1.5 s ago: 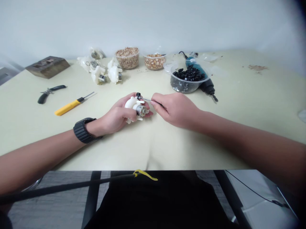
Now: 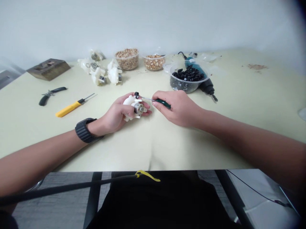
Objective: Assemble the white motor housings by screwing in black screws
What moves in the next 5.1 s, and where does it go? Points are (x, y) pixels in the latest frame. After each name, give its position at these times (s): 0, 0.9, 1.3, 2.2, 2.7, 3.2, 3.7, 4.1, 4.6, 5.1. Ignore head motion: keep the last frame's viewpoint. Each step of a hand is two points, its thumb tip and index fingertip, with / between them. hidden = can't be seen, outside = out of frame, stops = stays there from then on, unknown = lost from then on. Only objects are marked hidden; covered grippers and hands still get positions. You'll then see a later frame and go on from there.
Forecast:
green-handled screwdriver: (159, 102) (160, 103) (154, 102) (154, 102) (158, 103) (155, 101) (157, 101) (157, 100) (153, 100) (154, 102)
left hand: (135, 116)/(140, 103) (137, 119)/(142, 105) (138, 120)/(146, 107) (137, 119)/(144, 108) (128, 116)/(142, 107) (129, 113)/(145, 105) (131, 108)/(143, 104) (132, 106)/(142, 105) (133, 111)/(146, 108) (135, 115)/(147, 114)
right hand: (154, 103)/(153, 106) (153, 104)/(156, 110) (152, 104)/(157, 108) (151, 103)/(161, 111) (156, 106)/(158, 109) (158, 105)/(160, 107) (156, 101)/(159, 106) (156, 101)/(158, 104) (159, 101)/(158, 104) (153, 103)/(159, 108)

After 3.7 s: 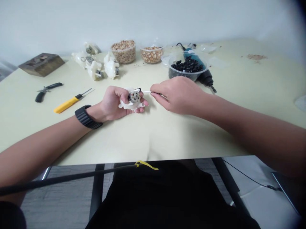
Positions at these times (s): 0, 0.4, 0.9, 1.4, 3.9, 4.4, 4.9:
green-handled screwdriver: (156, 94) (156, 92) (152, 93) (152, 95) hidden (167, 87) (158, 88)
left hand: (130, 101)/(142, 97) (130, 99)/(141, 98) (132, 104)/(145, 101) (134, 108)/(146, 107) unknown

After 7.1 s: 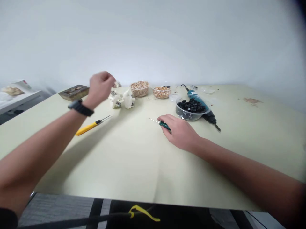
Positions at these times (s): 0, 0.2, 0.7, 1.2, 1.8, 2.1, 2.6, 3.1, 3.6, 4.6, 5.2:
white motor housing: (116, 84) (116, 84) (114, 83) (112, 66) (144, 134) (148, 132) stops
left hand: (114, 83)/(117, 84) (110, 80)/(109, 77) (117, 84)/(112, 81) (113, 67)/(111, 63) (143, 126)/(142, 130) (145, 124)/(145, 127) (141, 118)/(143, 125) (143, 118)/(144, 124) (143, 117)/(145, 123) stops
right hand: (164, 126)/(158, 122) (163, 126)/(157, 123) (164, 125)/(158, 124) (165, 125)/(160, 117) (159, 126)/(161, 121) (183, 103)/(178, 102) (192, 110)/(189, 109) (192, 93)/(194, 93) (163, 121)/(167, 119) (186, 104)/(182, 105) (183, 103)/(185, 104)

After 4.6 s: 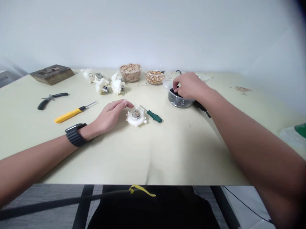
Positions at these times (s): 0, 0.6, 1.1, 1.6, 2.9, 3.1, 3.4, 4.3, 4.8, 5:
small black plastic clip: hidden hidden hidden (146, 105) (138, 115) (137, 115) (136, 117) (136, 113) (135, 111) (133, 106)
small black plastic clip: hidden hidden hidden (149, 102) (140, 115) (140, 115) (139, 118) (139, 111) (140, 119) (139, 117)
left hand: (128, 100)/(133, 109) (131, 101)/(134, 110) (131, 100)/(134, 110) (135, 114)/(133, 97) (139, 119)/(141, 113) (140, 120)/(139, 114) (141, 127)/(135, 112) (141, 123)/(136, 112) (139, 119)/(134, 113) (136, 112)/(132, 107)
right hand: (179, 90)/(175, 91) (176, 90)/(178, 90) (177, 91)/(178, 91) (151, 99)/(155, 96) (145, 113)/(146, 113) (146, 113)/(146, 116) (148, 114)/(145, 123) (142, 109)/(141, 109) (144, 117)/(141, 119) (142, 116)/(140, 117)

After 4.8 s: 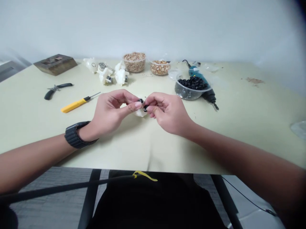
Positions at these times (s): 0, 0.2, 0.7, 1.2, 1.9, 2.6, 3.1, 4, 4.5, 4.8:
small black plastic clip: (141, 101) (139, 96) (138, 97) (137, 98) (137, 96) (140, 99) (142, 103) (145, 105) stops
small black plastic clip: (145, 109) (145, 107) (158, 87) (199, 85) hidden hidden hidden hidden hidden hidden
left hand: (146, 109)/(140, 103) (143, 102)/(138, 96) (142, 106)/(135, 97) (141, 106)/(136, 98) (143, 102)/(139, 95) (145, 105)/(139, 100) (147, 111)/(139, 104) (144, 113)/(141, 112) (143, 112)/(142, 113) (143, 110)/(144, 109)
right hand: (149, 108)/(146, 109) (147, 107)/(145, 107) (160, 86)/(159, 85) (204, 84)/(197, 85) (149, 99)/(152, 97) (143, 100)/(151, 98) (145, 102)/(151, 101) (144, 108)/(145, 101) (140, 111)/(147, 104) (143, 111)/(148, 104)

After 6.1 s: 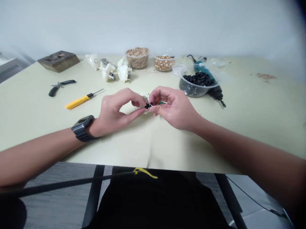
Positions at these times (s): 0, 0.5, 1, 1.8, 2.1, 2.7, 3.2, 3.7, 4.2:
left hand: (148, 112)/(144, 106) (149, 114)/(146, 107) (150, 115)/(145, 103) (152, 114)/(144, 112) (153, 115)/(145, 113) (149, 105)/(143, 111) (151, 109)/(144, 110) (151, 111)/(146, 112) (152, 114)/(146, 113)
right hand: (149, 109)/(152, 105) (148, 111)/(151, 105) (148, 108)/(151, 103) (142, 110)/(150, 105) (144, 109)/(147, 106) (145, 103)/(154, 100) (145, 107)/(153, 104) stops

